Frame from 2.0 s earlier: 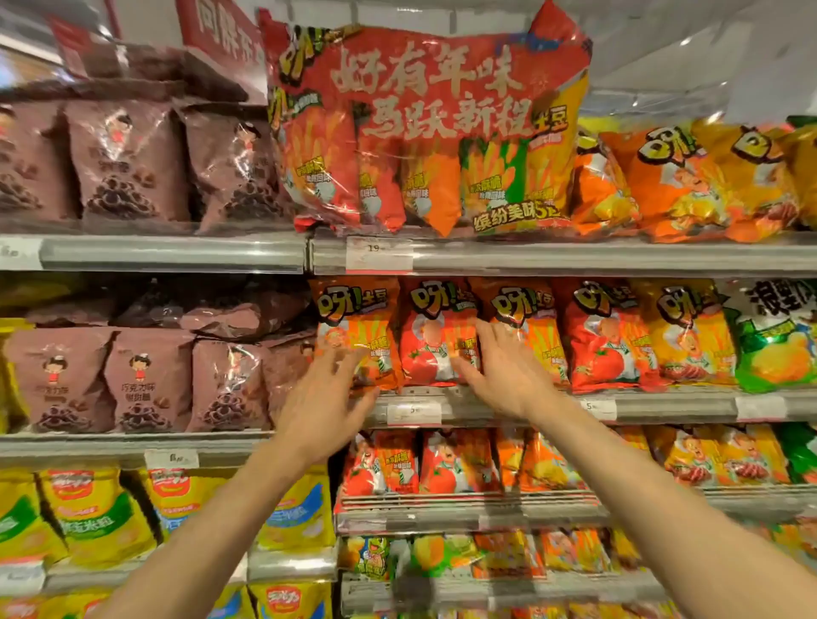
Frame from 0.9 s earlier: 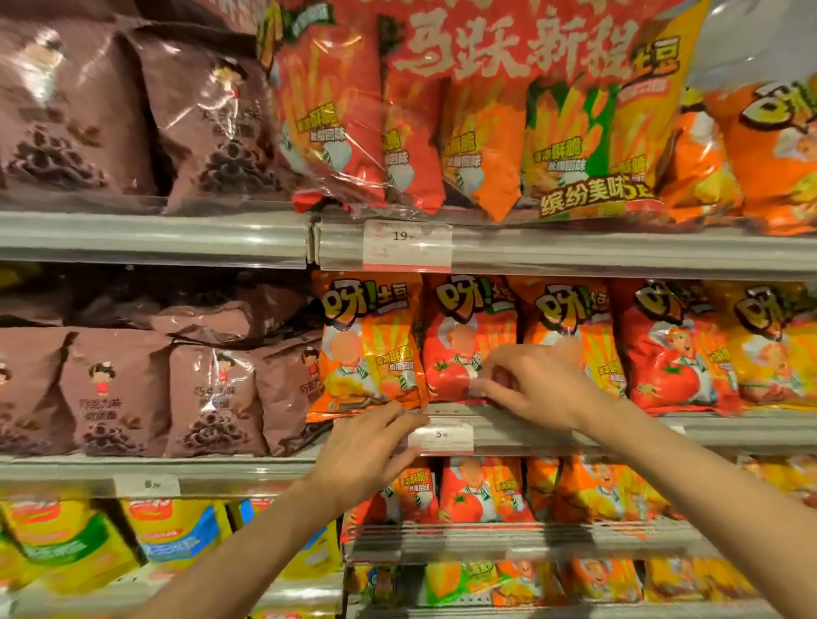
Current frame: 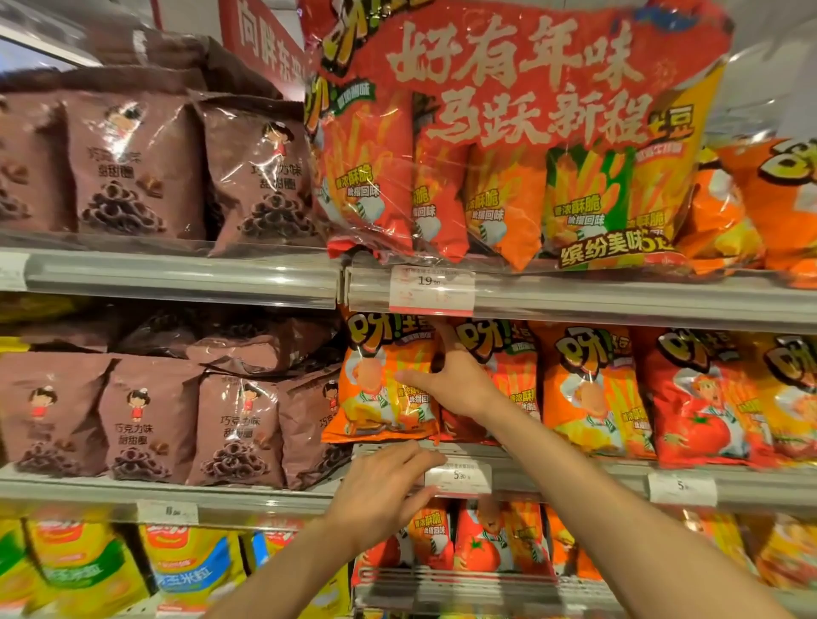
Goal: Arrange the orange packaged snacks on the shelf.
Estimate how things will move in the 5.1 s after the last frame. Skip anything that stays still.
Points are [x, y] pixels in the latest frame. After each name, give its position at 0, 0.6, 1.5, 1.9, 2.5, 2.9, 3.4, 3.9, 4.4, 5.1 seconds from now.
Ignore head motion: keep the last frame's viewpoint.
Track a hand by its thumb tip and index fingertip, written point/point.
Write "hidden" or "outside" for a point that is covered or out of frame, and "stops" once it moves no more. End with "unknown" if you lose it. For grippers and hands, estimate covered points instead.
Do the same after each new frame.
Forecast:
red tomato potato stick bag: [495, 368] [486, 381] stops
left hand: [441, 490]/[446, 464] [449, 491]/[454, 459] [452, 486]/[454, 453] [449, 490]/[452, 457] [575, 578]/[544, 528] [679, 550]/[645, 503] [666, 503]/[655, 474] [670, 503]/[655, 475] [671, 498]/[654, 468] [676, 507]/[667, 479]
right hand: [397, 371]/[424, 328] [501, 366]/[514, 351] [486, 371]/[538, 356] [505, 412]/[530, 380] [704, 598]/[702, 562] outside [751, 504]/[746, 486] [659, 391]/[656, 357] [621, 396]/[640, 350] [753, 381]/[759, 355]

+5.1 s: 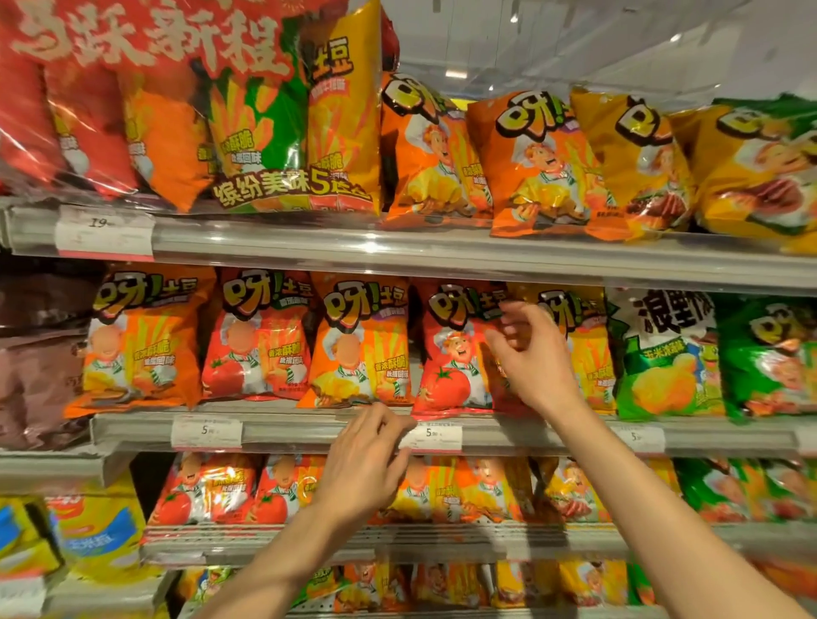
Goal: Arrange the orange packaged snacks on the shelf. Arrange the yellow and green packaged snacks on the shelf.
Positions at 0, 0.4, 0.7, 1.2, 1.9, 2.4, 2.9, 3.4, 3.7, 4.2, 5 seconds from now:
left hand: [411, 451]/[412, 426] [416, 456]/[413, 424] [417, 457]/[414, 424] [418, 454]/[411, 423] [414, 477]/[410, 442] [485, 565]/[463, 518] [616, 482]/[590, 445] [623, 449]/[610, 428] stops
right hand: [486, 331]/[502, 307] [465, 334]/[499, 338] [464, 346]/[509, 323] [468, 349]/[511, 326] [487, 478]/[513, 426] [619, 572]/[635, 536] [739, 475]/[738, 459] [667, 440]/[667, 430] [683, 421]/[689, 419] [594, 354]/[597, 293] [594, 349]/[604, 295]

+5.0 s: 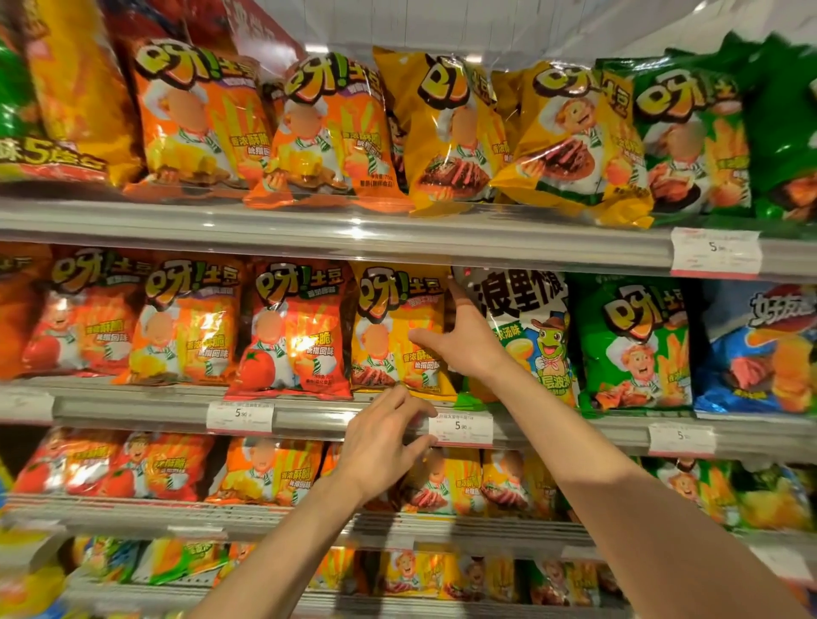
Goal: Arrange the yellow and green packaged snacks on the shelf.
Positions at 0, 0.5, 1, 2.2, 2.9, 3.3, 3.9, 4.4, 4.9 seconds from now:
green and white corn chip bag: [526, 329] [514, 338] stops
left hand: [437, 438]/[433, 413] [440, 443]/[434, 423] [444, 443]/[438, 413] [436, 510]/[433, 460] [560, 543]/[532, 503] [681, 504]/[650, 464] [668, 449]/[653, 424] stops
right hand: [406, 331]/[440, 275] [551, 348]/[560, 323] [509, 353]/[566, 309] [515, 531]/[540, 477] [713, 586]/[699, 549] outside/[796, 491] [717, 443]/[713, 424] [689, 356]/[694, 305] [656, 336]/[681, 278]

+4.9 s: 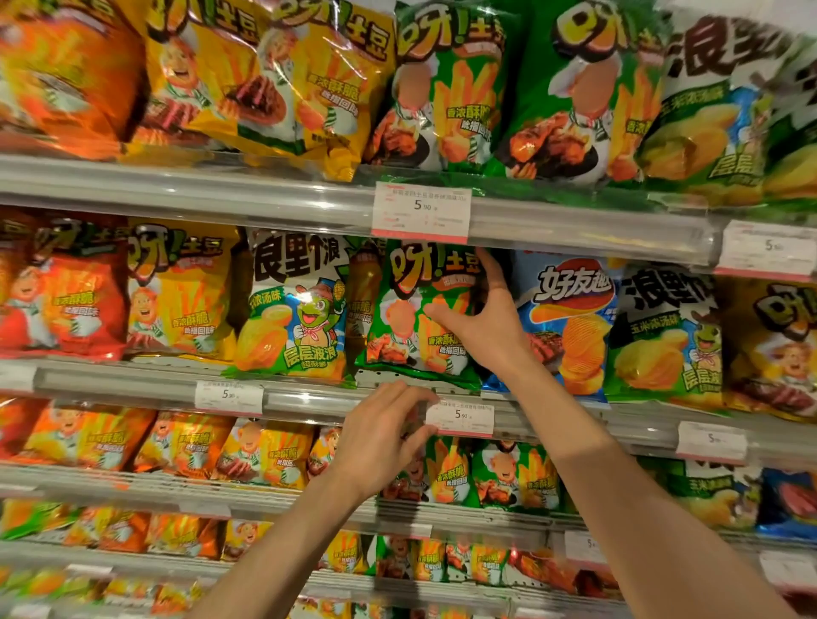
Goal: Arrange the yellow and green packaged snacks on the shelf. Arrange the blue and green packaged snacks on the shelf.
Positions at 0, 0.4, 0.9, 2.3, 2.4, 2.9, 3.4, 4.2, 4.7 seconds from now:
blue potato chip bag: [566, 319] [566, 319] [566, 319] [542, 323] stops
left hand: [435, 429]/[434, 400] [436, 429]/[433, 401] [448, 435]/[449, 405] [465, 433]/[461, 403] [460, 432]/[454, 404] [439, 438]/[437, 403] [468, 470]/[455, 431] [730, 506]/[693, 462] [692, 450]/[685, 417]
right hand: [430, 308]/[473, 248] [426, 315]/[466, 253] [525, 415]/[523, 395] [545, 349]/[601, 298] [552, 355]/[614, 305] [513, 447]/[532, 419] [584, 503]/[600, 467] outside [773, 454]/[768, 435]

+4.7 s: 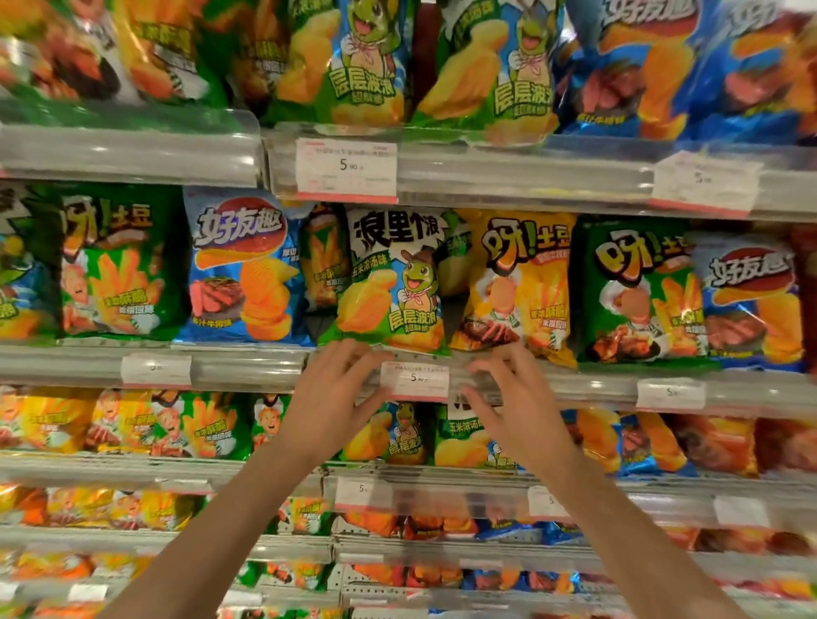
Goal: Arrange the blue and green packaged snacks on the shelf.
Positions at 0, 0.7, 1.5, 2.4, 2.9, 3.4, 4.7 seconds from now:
left hand: [386, 390]/[383, 358] [395, 390]/[389, 360] [397, 391]/[390, 360] [417, 396]/[409, 362] [417, 395]/[410, 363] [416, 396]/[408, 363] [438, 494]/[422, 448]
right hand: [465, 390]/[473, 372] [402, 288]/[423, 231] [383, 315]/[405, 234] [530, 302]/[571, 261] [508, 277]/[529, 269] [538, 259]/[537, 268] [555, 530]/[584, 485]

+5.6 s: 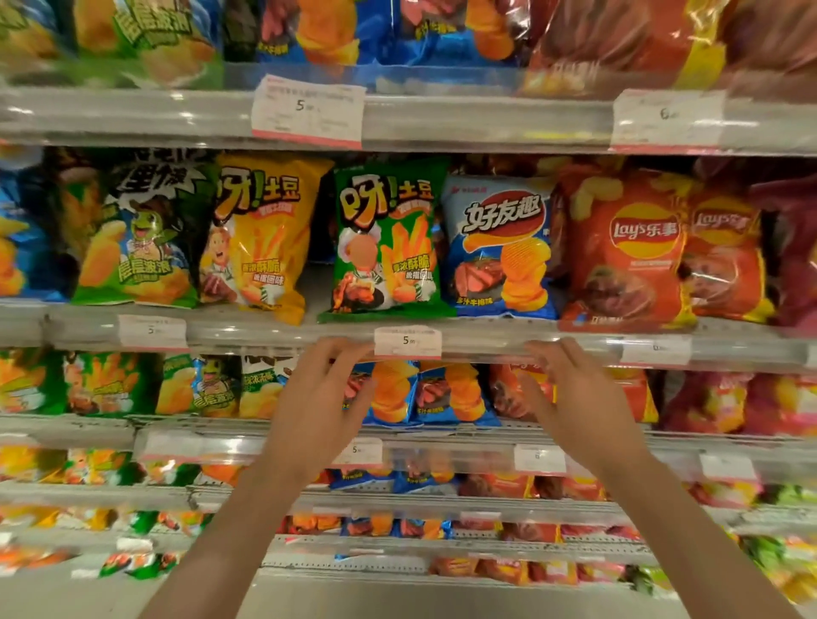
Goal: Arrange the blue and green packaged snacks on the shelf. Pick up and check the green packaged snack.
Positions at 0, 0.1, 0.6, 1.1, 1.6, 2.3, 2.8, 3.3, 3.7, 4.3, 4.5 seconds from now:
left hand: [373, 380]/[369, 346] [375, 363]/[374, 333] [383, 353]/[378, 328] [386, 349]/[382, 324] [386, 353]/[381, 324] [385, 353]/[381, 324] [385, 355]/[380, 326] [412, 351]/[406, 323] [413, 351]/[405, 323] [412, 350]/[406, 321] [408, 342]/[401, 308]
right hand: [523, 375]/[528, 349] [499, 357]/[499, 337] [431, 349]/[427, 331] [404, 244]/[435, 193] [408, 218]/[423, 183] [401, 247]/[428, 175] [445, 290]/[454, 255] [522, 282]/[544, 240] [502, 276]/[541, 210] [497, 273]/[543, 216] [491, 307]/[534, 258]

